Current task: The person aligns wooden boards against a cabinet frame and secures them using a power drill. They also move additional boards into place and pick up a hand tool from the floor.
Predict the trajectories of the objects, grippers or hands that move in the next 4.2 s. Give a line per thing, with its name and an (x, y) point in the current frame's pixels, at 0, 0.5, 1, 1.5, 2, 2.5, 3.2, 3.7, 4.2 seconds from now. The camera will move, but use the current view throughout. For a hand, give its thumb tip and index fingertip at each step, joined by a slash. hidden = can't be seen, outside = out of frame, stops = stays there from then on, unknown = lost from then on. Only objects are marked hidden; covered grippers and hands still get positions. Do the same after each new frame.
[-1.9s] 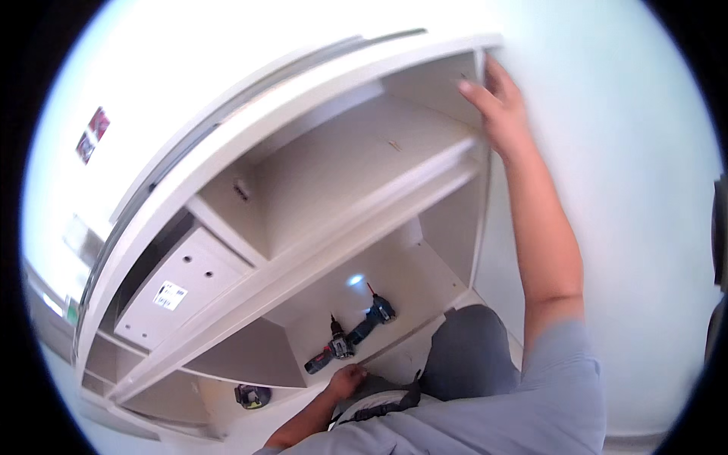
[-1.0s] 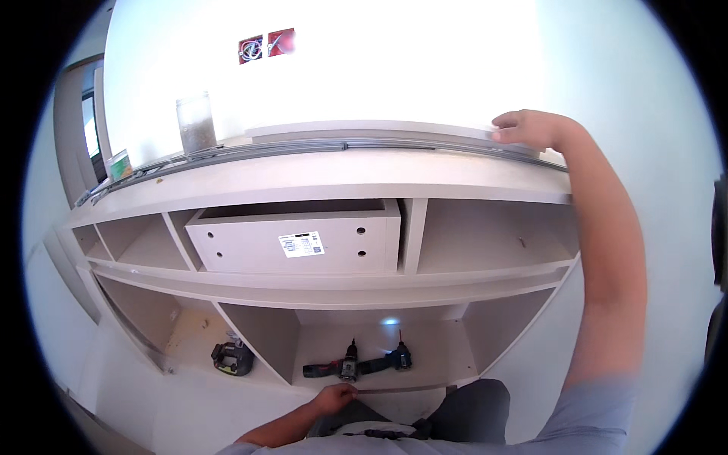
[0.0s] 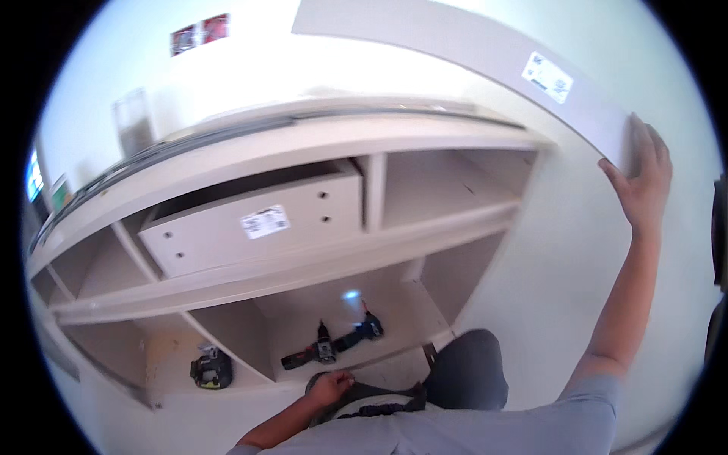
long beige board with white label: (483, 48) (623, 200) (625, 252) (624, 247) (608, 221) (561, 193) (590, 241) (623, 276) (617, 182)
left hand: (351, 383)/(351, 380) (432, 348)/(435, 342) (564, 252)/(564, 257) (581, 216)/(576, 230) (565, 201)/(562, 210) (559, 204)/(558, 214) (589, 275)/(592, 275) (563, 249)/(567, 262) (558, 166)/(568, 177)
right hand: (612, 161)/(634, 118) (672, 329)/(699, 310) (666, 363)/(690, 347) (665, 351)/(688, 330) (668, 314)/(682, 284) (619, 250)/(621, 219) (684, 318)/(688, 286) unknown

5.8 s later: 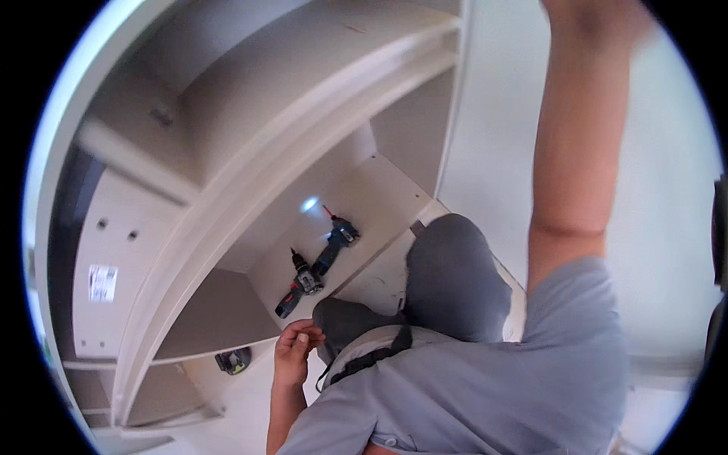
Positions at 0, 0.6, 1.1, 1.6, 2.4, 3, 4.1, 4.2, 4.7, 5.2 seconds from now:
long beige filler board: hidden (427, 204) (438, 206) (436, 206) (438, 207) (443, 202) (455, 196) (458, 193) (491, 200) (508, 205)
left hand: (303, 336)/(309, 325) (310, 309)/(314, 307) (312, 326)/(315, 325) (326, 322)/(329, 322) (322, 326)/(324, 325) (327, 325)/(331, 324) (452, 203)/(447, 196) (464, 197)/(459, 191) (499, 197)/(489, 199) (496, 166)/(484, 180)

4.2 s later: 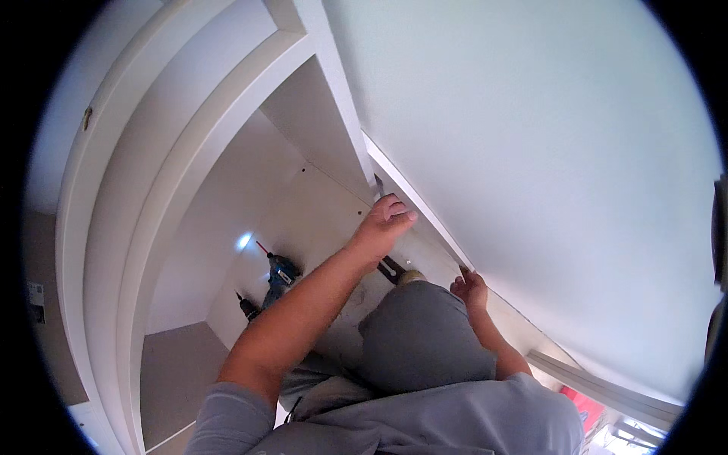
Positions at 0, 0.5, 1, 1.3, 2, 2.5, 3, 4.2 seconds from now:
long beige filler board: (409, 199) (448, 209) (470, 220) (455, 207) (443, 169) (455, 152) (447, 155) (485, 98)
left hand: (409, 214)/(404, 202) (453, 217)/(441, 216) (439, 175)/(426, 195) (438, 176)/(417, 196) (462, 186)/(425, 178) (498, 254)/(468, 240) (489, 218)/(452, 200) (519, 291)/(477, 217)
right hand: (469, 273)/(468, 270) (539, 311)/(533, 306) (576, 322)/(567, 313) (553, 313)/(544, 311) (529, 299)/(519, 293) (537, 312)/(530, 306) (532, 318)/(528, 310) (487, 309)/(487, 301)

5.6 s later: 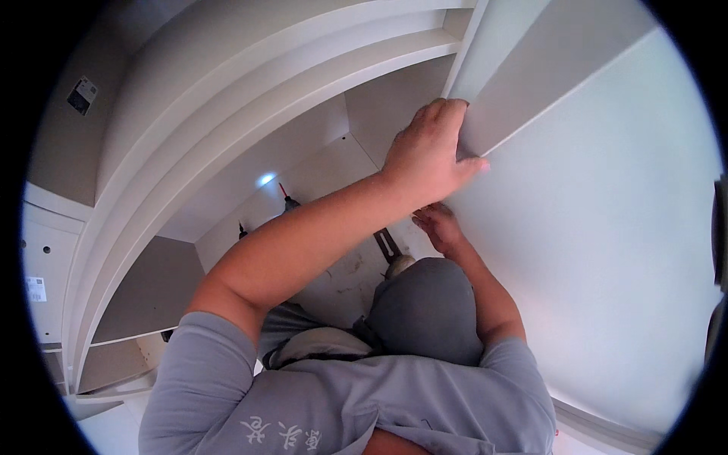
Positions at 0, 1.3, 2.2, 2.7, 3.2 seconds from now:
long beige filler board: (500, 114) (482, 42) (484, 84) (483, 88) (489, 84)
left hand: (479, 163)/(459, 107) (454, 140)/(443, 106) (439, 206)/(420, 187) (440, 207)/(420, 185) (438, 201)/(421, 181)

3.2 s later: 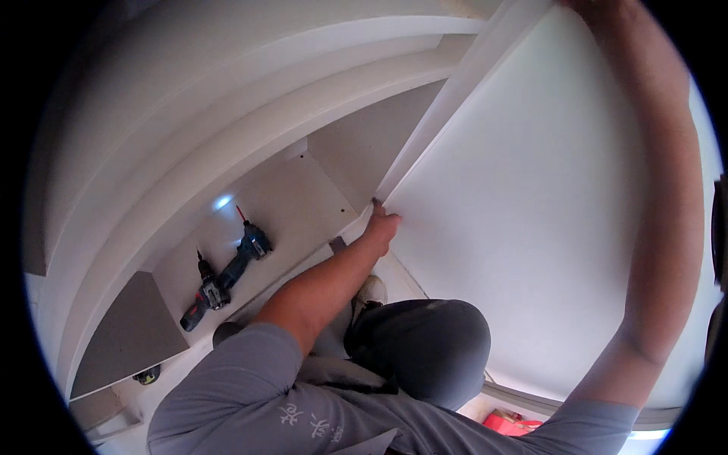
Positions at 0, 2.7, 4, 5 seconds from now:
long beige filler board: (449, 102) (461, 72) stops
blue impact driver with red bit: (250, 246) (248, 248) outside outside
left hand: (398, 218)/(379, 199) (250, 271)/(238, 246) outside outside

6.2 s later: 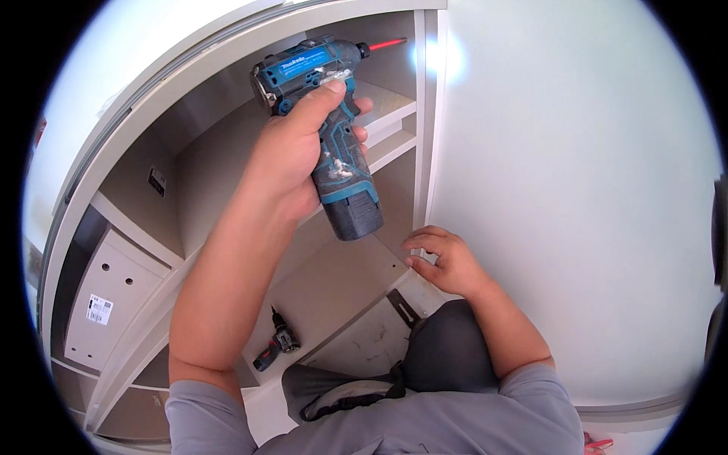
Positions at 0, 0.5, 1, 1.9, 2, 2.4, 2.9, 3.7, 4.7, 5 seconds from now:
blue impact driver with red bit: (324, 114) (325, 110) (305, 187) (282, 391) (284, 388) (291, 395) (287, 395) (286, 397) (290, 355) (316, 326)
flat slotted metal hand tool: (403, 308) (403, 308) (403, 308) (403, 308) (403, 308) (403, 308) (403, 305) (413, 313) (340, 277) (340, 277)
left hand: (340, 83)/(349, 91) (342, 79)/(353, 93) (321, 189)/(339, 172) (292, 399)/(290, 393) (295, 396)/(295, 390) (301, 403)/(303, 401) (297, 402)/(297, 400) (298, 403)/(299, 401) (301, 366)/(298, 361) (319, 328)/(324, 329)
right hand: (411, 262)/(408, 248) (415, 259)/(414, 247) (408, 262)/(407, 251) (454, 282)/(456, 272) (445, 280)/(447, 270) (431, 309)/(436, 307) (408, 325)/(419, 316) (428, 332)/(431, 324) (393, 316)/(393, 307) (451, 305)/(445, 302)

